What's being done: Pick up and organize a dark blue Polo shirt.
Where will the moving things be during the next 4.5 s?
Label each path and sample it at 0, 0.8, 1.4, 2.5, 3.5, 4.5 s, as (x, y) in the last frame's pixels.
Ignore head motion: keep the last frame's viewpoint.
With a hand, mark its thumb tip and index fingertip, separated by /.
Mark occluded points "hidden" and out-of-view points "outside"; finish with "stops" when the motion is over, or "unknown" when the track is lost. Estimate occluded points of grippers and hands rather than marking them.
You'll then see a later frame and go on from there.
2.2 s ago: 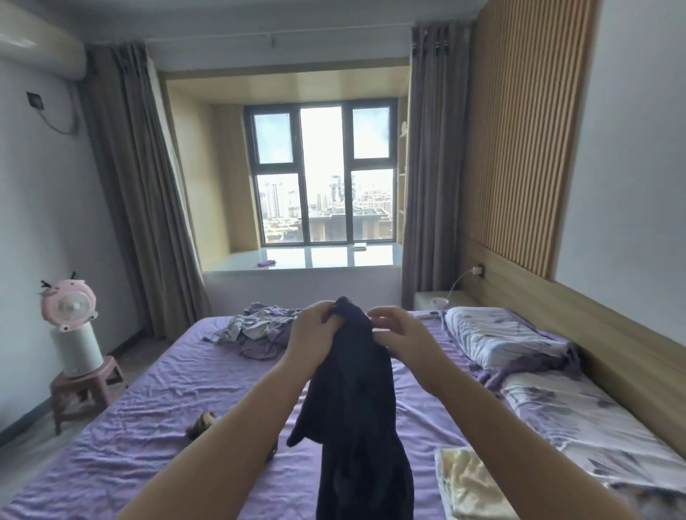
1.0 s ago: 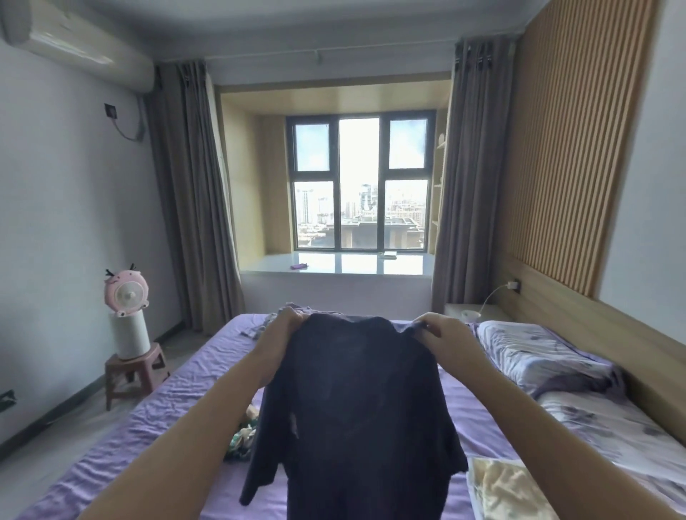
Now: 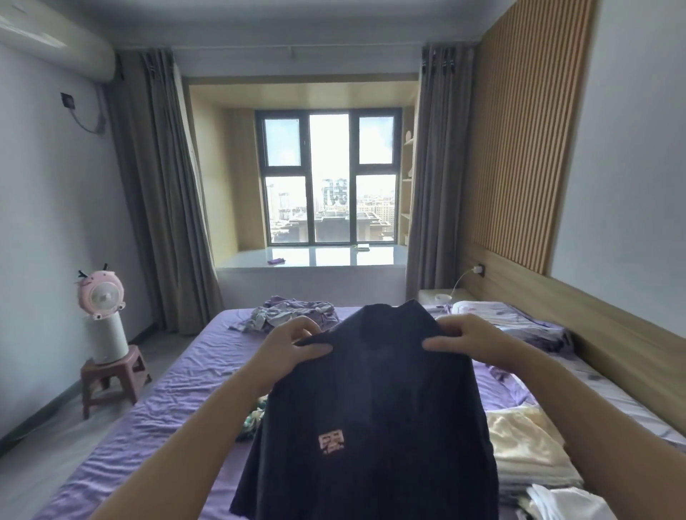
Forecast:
dark blue polo shirt: (375, 434) (377, 460) (385, 517) outside (382, 518) outside
left hand: (330, 347)/(320, 340) (268, 345)/(270, 337) (314, 357)/(312, 361) (340, 461)/(325, 475) (364, 467)/(372, 463) (395, 483)/(395, 469)
right hand: (422, 344)/(417, 341) (427, 347)/(435, 355) (460, 381)/(469, 397) (419, 476)/(424, 477) (393, 447)/(393, 438) (411, 475)/(410, 465)

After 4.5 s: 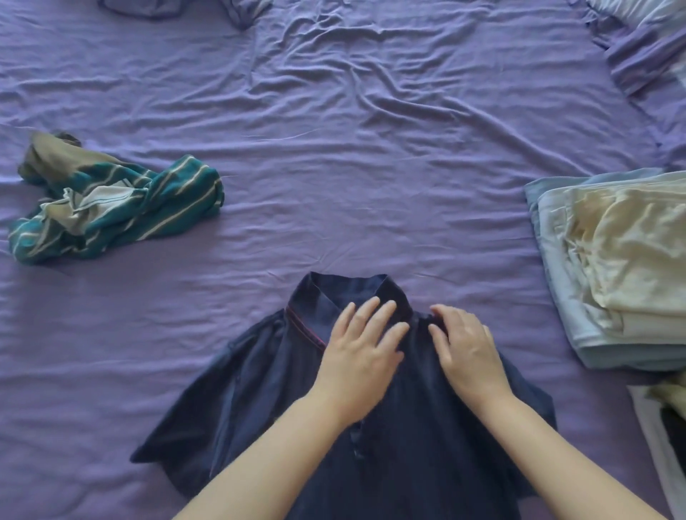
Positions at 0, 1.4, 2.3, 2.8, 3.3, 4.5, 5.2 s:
dark blue polo shirt: (375, 456) outside (396, 508) (376, 502) (376, 502) (376, 502) outside
left hand: (396, 355)/(399, 327) (493, 423)/(458, 395) (550, 373)/(574, 350) (392, 473)/(405, 423) (199, 498)/(207, 459) (211, 516)/(185, 463) outside
right hand: (430, 330)/(430, 309) (477, 489)/(457, 457) (602, 462)/(608, 462) (473, 469)/(465, 417) (283, 461)/(268, 418) outside/(261, 479) outside

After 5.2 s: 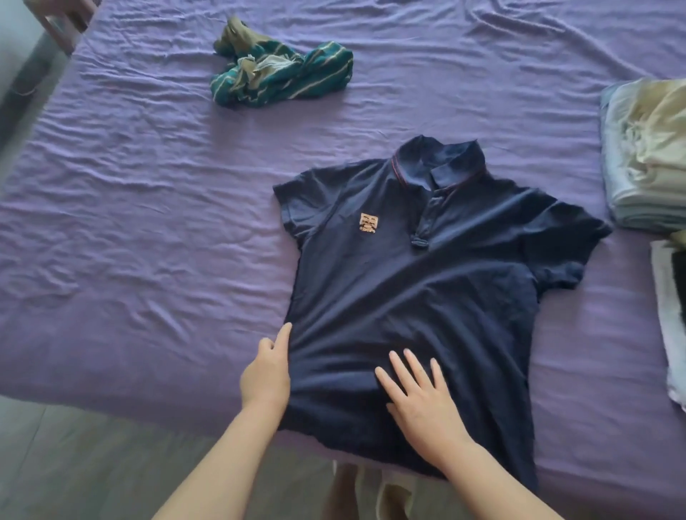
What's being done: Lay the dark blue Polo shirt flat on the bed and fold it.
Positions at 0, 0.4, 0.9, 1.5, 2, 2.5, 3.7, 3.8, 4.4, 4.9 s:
dark blue polo shirt: (416, 311) (411, 311) (410, 309) (401, 316) (389, 310) (389, 310) (429, 269) (421, 268) (421, 268) (415, 268)
left hand: (276, 356)/(279, 321) (290, 364)/(270, 367) (303, 397)/(317, 348) (437, 480)/(437, 464) (483, 373)/(495, 331) (522, 282)/(530, 251) (487, 215)/(529, 212) (472, 232)/(508, 220) (314, 206)/(320, 167) (307, 183)/(297, 181)
right hand: (396, 421)/(389, 376) (461, 438)/(448, 389) (470, 443)/(481, 394) (527, 481)/(517, 430) (514, 333)/(534, 306) (558, 277)/(577, 249) (485, 274)/(512, 249) (481, 266)/(508, 243) (354, 243)/(352, 214) (328, 232)/(329, 204)

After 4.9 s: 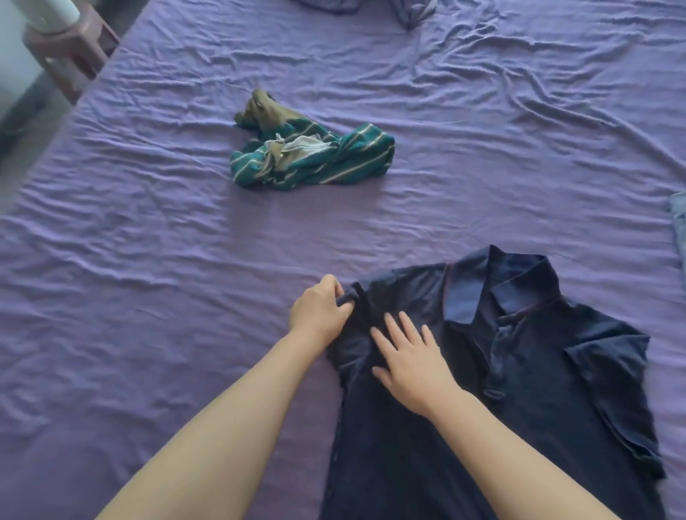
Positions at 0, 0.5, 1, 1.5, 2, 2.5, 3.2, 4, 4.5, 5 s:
dark blue polo shirt: (493, 429) (495, 436) (483, 468) (483, 468) (483, 468) (488, 469) (504, 420) (508, 364) (494, 364) (494, 364)
left hand: (348, 297)/(336, 295) (412, 346)/(421, 311) (441, 392)/(426, 346) outside outside outside (428, 395)/(427, 380) (453, 262)/(435, 253) (499, 348)/(483, 309) (565, 389)/(530, 355)
right hand: (372, 360)/(372, 320) (450, 427)/(454, 387) (490, 506)/(487, 460) outside outside outside (643, 427)/(617, 415) (629, 329)/(615, 309) (528, 351)/(535, 319) (574, 355)/(573, 314)

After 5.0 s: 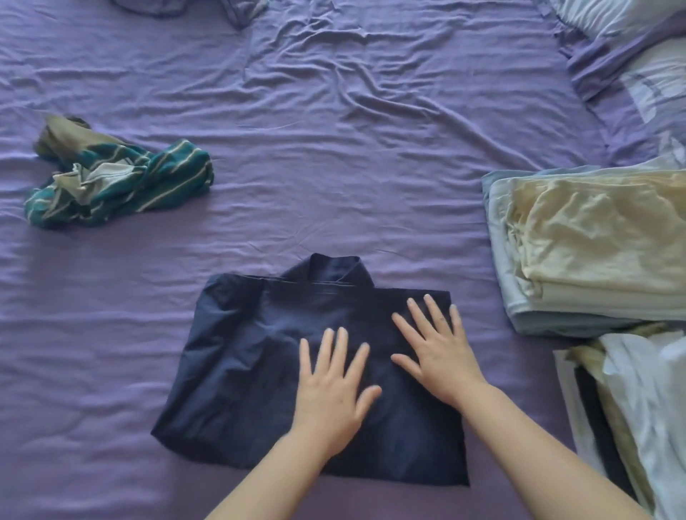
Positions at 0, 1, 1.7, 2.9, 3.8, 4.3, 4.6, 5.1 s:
dark blue polo shirt: (319, 375) (312, 378) (228, 389) (338, 416) outside outside stops
left hand: (375, 390)/(357, 358) (417, 427)/(413, 423) (147, 406)/(155, 391) (289, 336)/(292, 327) outside/(640, 374) outside outside/(636, 392) (577, 434)/(578, 380)
right hand: (392, 351)/(394, 309) (412, 323)/(419, 276) (216, 337)/(208, 297) (394, 346)/(387, 347) outside outside outside (633, 422)/(641, 379)

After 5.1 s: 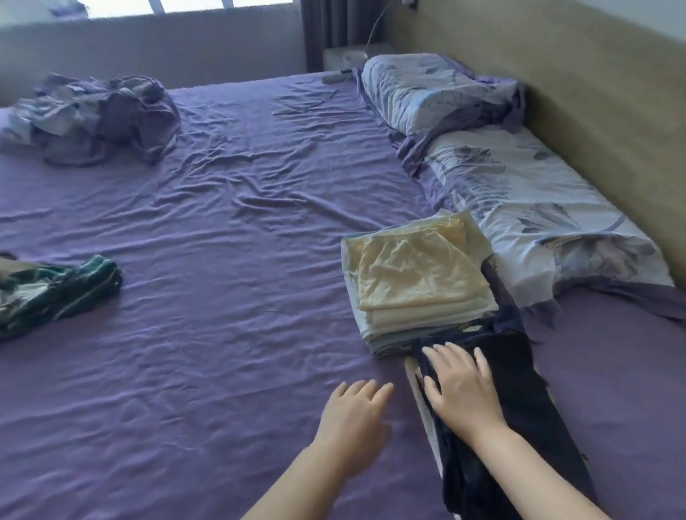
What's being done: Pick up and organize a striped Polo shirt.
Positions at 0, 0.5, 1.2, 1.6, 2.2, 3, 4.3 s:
green striped polo shirt: (48, 293) (48, 293) (48, 293) (46, 292) outside (184, 406) hidden
left hand: (389, 418)/(391, 376) (116, 423)/(112, 413) outside outside outside outside unknown
right hand: (432, 399)/(430, 364) (176, 392)/(186, 371) (21, 314)/(43, 289) (16, 308)/(33, 288) outside unknown

